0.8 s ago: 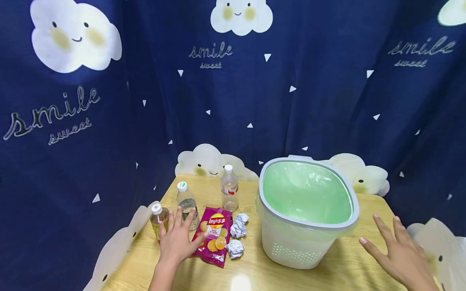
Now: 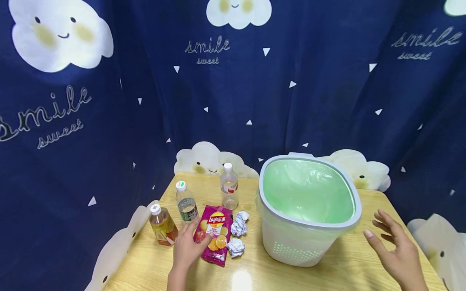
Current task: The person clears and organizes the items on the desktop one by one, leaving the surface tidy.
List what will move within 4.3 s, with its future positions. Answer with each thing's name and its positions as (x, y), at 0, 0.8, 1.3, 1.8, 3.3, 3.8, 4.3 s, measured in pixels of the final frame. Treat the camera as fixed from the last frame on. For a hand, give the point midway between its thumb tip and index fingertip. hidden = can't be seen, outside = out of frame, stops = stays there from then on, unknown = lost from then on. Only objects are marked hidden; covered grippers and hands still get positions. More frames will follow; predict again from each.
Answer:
left hand: (208, 225) (225, 235) (229, 241) (233, 242) stops
right hand: (374, 219) (360, 208) (349, 204) (348, 206) stops

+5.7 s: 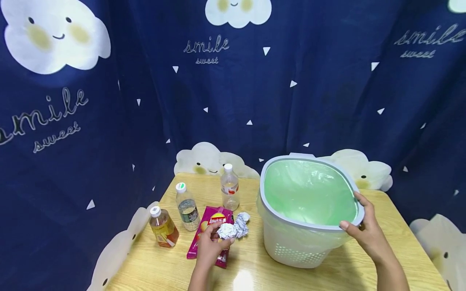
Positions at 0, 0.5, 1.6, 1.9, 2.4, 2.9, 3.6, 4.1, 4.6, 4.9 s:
crumpled white paper ball: (227, 231) (228, 225) (234, 205) (235, 196) (241, 189) (250, 177) (257, 175) (265, 171) (278, 172) (281, 169)
left hand: (231, 230) (230, 224) (236, 203) (237, 194) (243, 187) (252, 177) (259, 175) (269, 172) (280, 173) (283, 170)

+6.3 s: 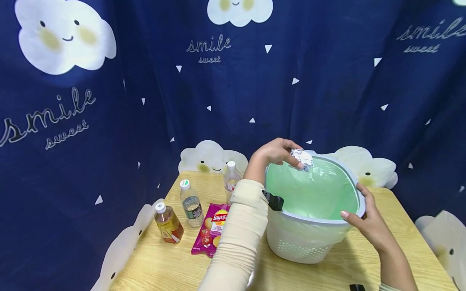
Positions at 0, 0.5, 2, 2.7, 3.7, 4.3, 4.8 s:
left hand: (304, 160) (306, 162) (269, 184) (248, 195) (241, 215) stops

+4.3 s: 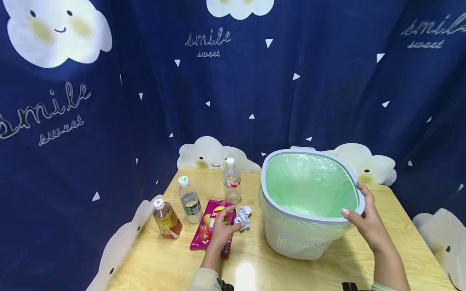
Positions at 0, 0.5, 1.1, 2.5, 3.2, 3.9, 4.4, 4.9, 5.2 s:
crumpled white paper ball: (242, 221) (242, 221) (240, 220) (235, 207) (236, 199) (234, 186) (235, 176) (238, 167) (242, 158)
left hand: (241, 215) (242, 215) (240, 219) (235, 209) (238, 201) (236, 186) (237, 176) (239, 167) (245, 157)

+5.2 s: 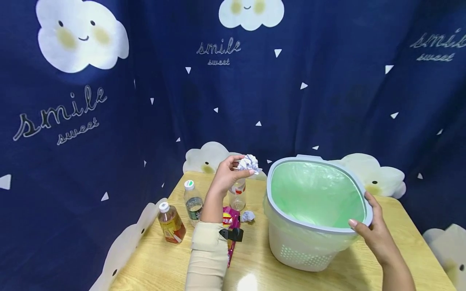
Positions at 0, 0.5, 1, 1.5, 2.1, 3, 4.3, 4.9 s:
crumpled white paper ball: (248, 164) (258, 159) (265, 149) (277, 144) (297, 150) (308, 174) hidden hidden
left hand: (251, 164) (261, 158) (267, 148) (280, 144) (300, 149) (309, 171) (284, 180) (266, 191)

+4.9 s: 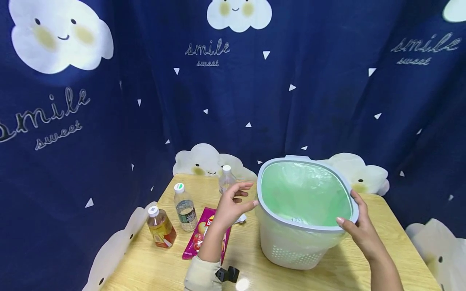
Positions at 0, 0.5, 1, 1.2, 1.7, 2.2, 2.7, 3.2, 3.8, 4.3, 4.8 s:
left hand: (257, 192) (243, 208) (240, 212) (240, 213) (240, 216) (241, 216) (238, 214) (241, 215) stops

